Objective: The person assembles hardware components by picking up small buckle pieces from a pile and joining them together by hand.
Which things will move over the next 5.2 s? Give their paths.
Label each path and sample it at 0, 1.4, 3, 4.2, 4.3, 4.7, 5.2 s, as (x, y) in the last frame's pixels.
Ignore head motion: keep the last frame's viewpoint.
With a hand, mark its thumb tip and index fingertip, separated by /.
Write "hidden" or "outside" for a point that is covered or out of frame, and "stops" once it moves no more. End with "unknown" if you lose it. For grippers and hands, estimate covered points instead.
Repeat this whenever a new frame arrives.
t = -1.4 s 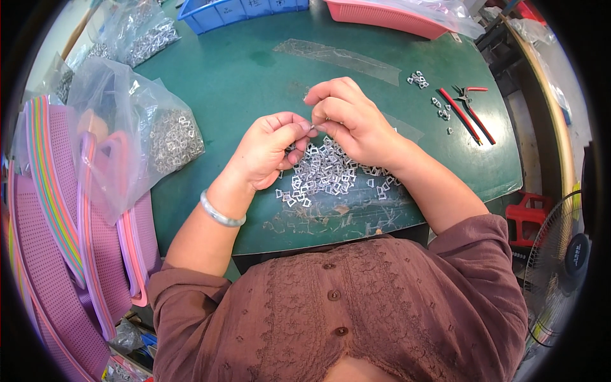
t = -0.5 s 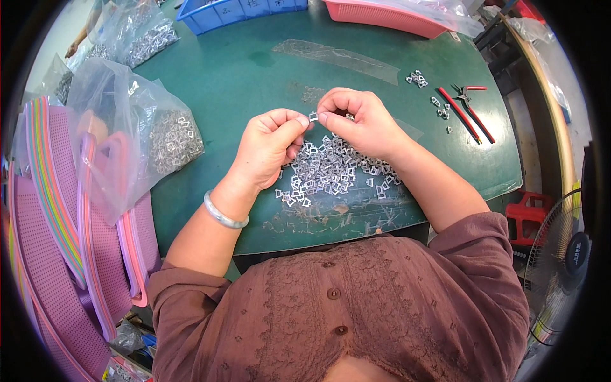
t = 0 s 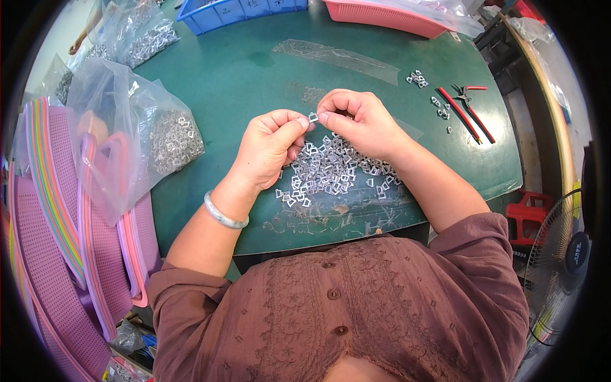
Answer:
handful of silver buckles: hidden hidden hidden (277, 128) (277, 129) (288, 147) hidden
left hand: (305, 119)/(310, 127) (308, 123)/(312, 128) (308, 119)/(312, 128) (272, 105)/(280, 110) (275, 105)/(284, 110) (302, 121)/(309, 130) (304, 117)/(307, 120)
right hand: (324, 117)/(325, 122) (326, 118)/(323, 121) (325, 119)/(324, 121) (321, 148)/(315, 145) (321, 148)/(315, 146) (323, 125)/(320, 121) (322, 124)/(317, 116)

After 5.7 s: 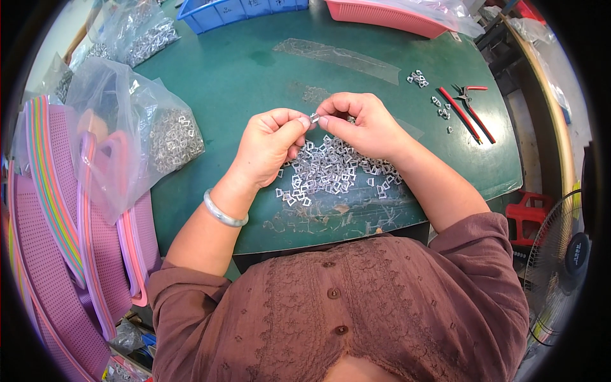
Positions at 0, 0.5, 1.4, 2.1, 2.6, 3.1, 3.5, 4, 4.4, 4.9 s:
left hand: (306, 118)/(311, 124) (308, 119)/(310, 124) (290, 107)/(297, 113) (99, 91)/(109, 90) (139, 83)/(138, 72) (306, 107)/(310, 104) (328, 126)/(330, 126) (324, 128)/(325, 131) (324, 127)/(327, 132) (321, 123)/(325, 130)
right hand: (324, 122)/(321, 119) (322, 122)/(319, 120) outside/(284, 4) (362, 128)/(353, 114) (351, 138)/(339, 131) (336, 135)/(332, 133) (337, 118)/(333, 116) (337, 121)/(334, 129) stops

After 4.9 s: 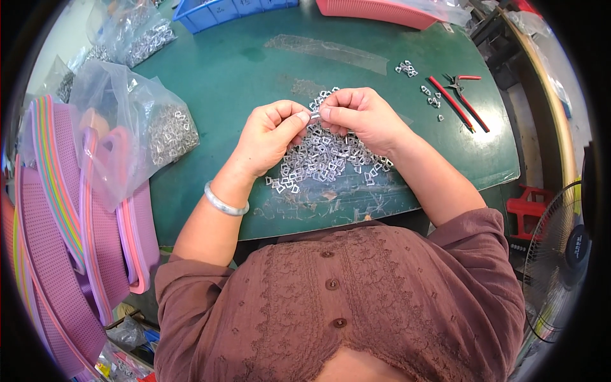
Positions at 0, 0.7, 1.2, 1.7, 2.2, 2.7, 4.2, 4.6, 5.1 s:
left hand: (307, 113)/(312, 120) (306, 115)/(311, 116) (301, 119)/(305, 117) (304, 127)/(304, 124) (303, 126)/(306, 124) (312, 121)/(315, 119) stops
right hand: (323, 112)/(322, 117) (324, 114)/(320, 114) (333, 131)/(328, 125) (331, 141)/(325, 135) (326, 127)/(324, 125) (326, 113)/(322, 112) (324, 112)/(321, 114) (326, 110)/(321, 110) (327, 109)/(320, 106)

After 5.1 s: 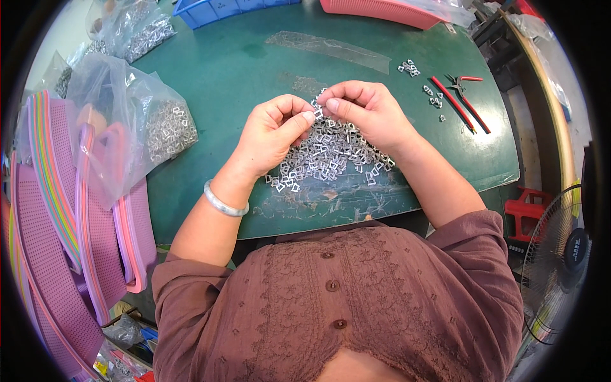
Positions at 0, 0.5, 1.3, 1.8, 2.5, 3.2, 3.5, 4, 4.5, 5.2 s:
small silver buckle: (318, 113) (292, 119) hidden hidden hidden hidden hidden hidden hidden hidden
small silver buckle: hidden hidden hidden (318, 111) (320, 113) (320, 116) (319, 113) (290, 122) hidden hidden
left hand: (311, 115)/(314, 116) (290, 107)/(292, 108) (315, 120)/(317, 125) (310, 112)/(316, 114) (311, 113)/(318, 117) (310, 113)/(316, 114) (312, 112)/(314, 115) (296, 106)/(301, 102) (316, 119)/(317, 123) (310, 112)/(313, 116)
right hand: (329, 106)/(321, 104) (344, 122)/(333, 117) (328, 114)/(329, 117) (327, 110)/(324, 116) (328, 110)/(325, 115) (328, 112)/(324, 111) (329, 111)/(322, 110) (335, 123)/(332, 117) (329, 116)/(327, 113) (328, 113)/(325, 114)

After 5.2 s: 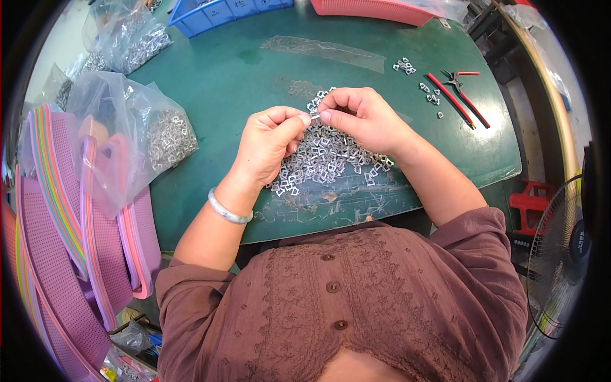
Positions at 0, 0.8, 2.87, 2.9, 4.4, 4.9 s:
small silver buckle: (315, 117) (317, 117) (315, 114) (316, 114) (316, 117) (291, 110)
left hand: (306, 116)/(309, 120) (311, 118)/(312, 116) (311, 116)/(312, 114) (310, 116)/(312, 115) (309, 117)/(311, 113) (283, 109)/(290, 106)
right hand: (323, 116)/(321, 117) (326, 115)/(319, 112) (323, 116)/(323, 116) (323, 117)/(324, 117) (325, 116)/(320, 116) (329, 132)/(323, 125)

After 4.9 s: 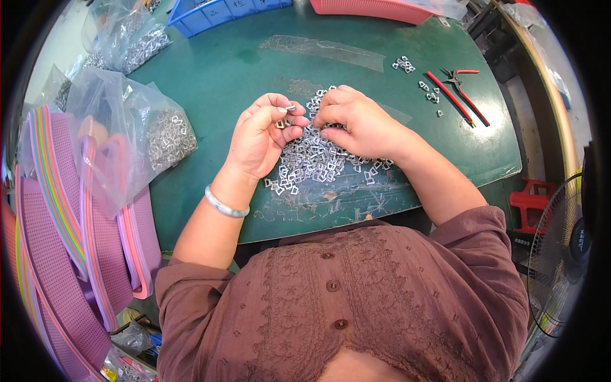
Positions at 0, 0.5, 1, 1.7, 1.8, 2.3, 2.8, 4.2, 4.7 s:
left hand: (282, 108)/(289, 105) (298, 116)/(303, 113) (310, 127)/(314, 121) (311, 123)/(312, 122) (311, 123)/(312, 121) (312, 122)/(313, 119) (311, 122)/(312, 117) (290, 109)/(295, 108) (309, 124)/(318, 129)
right hand: (328, 131)/(322, 124) (326, 131)/(320, 126) (324, 115)/(321, 115) stops

